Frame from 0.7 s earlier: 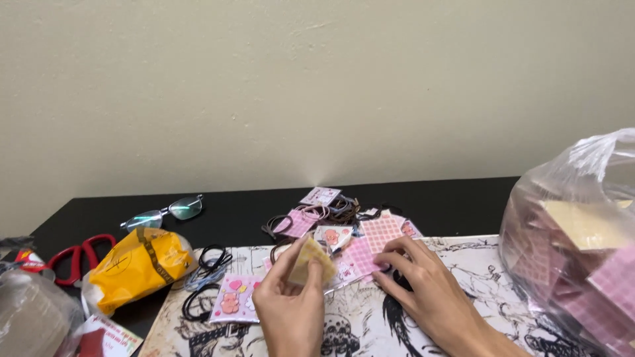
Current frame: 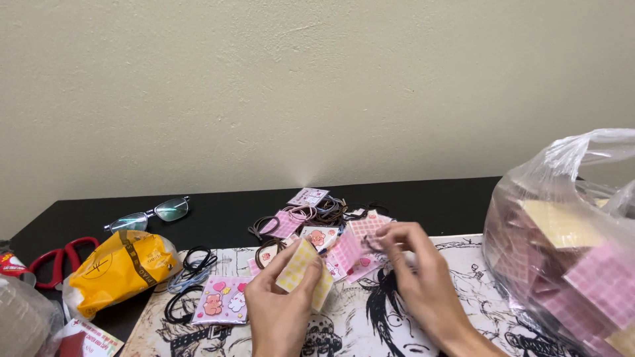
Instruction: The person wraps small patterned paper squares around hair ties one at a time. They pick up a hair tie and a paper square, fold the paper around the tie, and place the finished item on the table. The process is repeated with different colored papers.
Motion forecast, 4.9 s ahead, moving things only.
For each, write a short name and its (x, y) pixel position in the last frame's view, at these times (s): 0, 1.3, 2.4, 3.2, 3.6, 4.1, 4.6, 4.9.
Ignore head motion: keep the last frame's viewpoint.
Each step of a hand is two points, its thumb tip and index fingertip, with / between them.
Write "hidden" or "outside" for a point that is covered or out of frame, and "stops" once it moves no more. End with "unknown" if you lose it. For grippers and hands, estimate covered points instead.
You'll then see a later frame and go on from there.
yellow checkered paper packet: (305, 273) (304, 271) (311, 271) (325, 281) (330, 281) (330, 278) (322, 268) (332, 270)
dark blue hair tie: (374, 243) (362, 284) (356, 295) (371, 301) (377, 293) (372, 287) (362, 265) (374, 267)
left hand: (321, 263)/(304, 239) (324, 265)/(310, 240) (339, 269)/(330, 250) (346, 277)/(338, 252) (355, 283)/(344, 253) (360, 284)/(348, 257) (351, 274)/(339, 249) (362, 279)/(349, 249)
right hand: (386, 243)/(380, 248) (363, 285)/(364, 260) (359, 279)/(343, 264) (349, 288)/(347, 278) (356, 275)/(354, 263) (355, 277)/(356, 257) (364, 266)/(355, 259) (362, 271)/(355, 260)

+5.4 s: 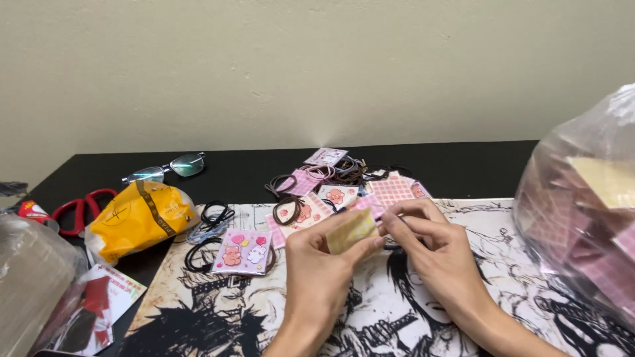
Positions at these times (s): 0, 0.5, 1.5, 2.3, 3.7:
yellow checkered paper packet: (351, 230) (352, 230) (374, 216) (379, 217) (373, 238)
left hand: (384, 242)/(364, 210) (387, 239)/(369, 207) (367, 221)/(363, 210) (367, 221)/(365, 207) (385, 241)/(383, 223)
right hand: (387, 221)/(373, 232) (382, 226)/(369, 235) (393, 215)/(373, 238) (378, 234)/(365, 234) (386, 225)/(373, 219)

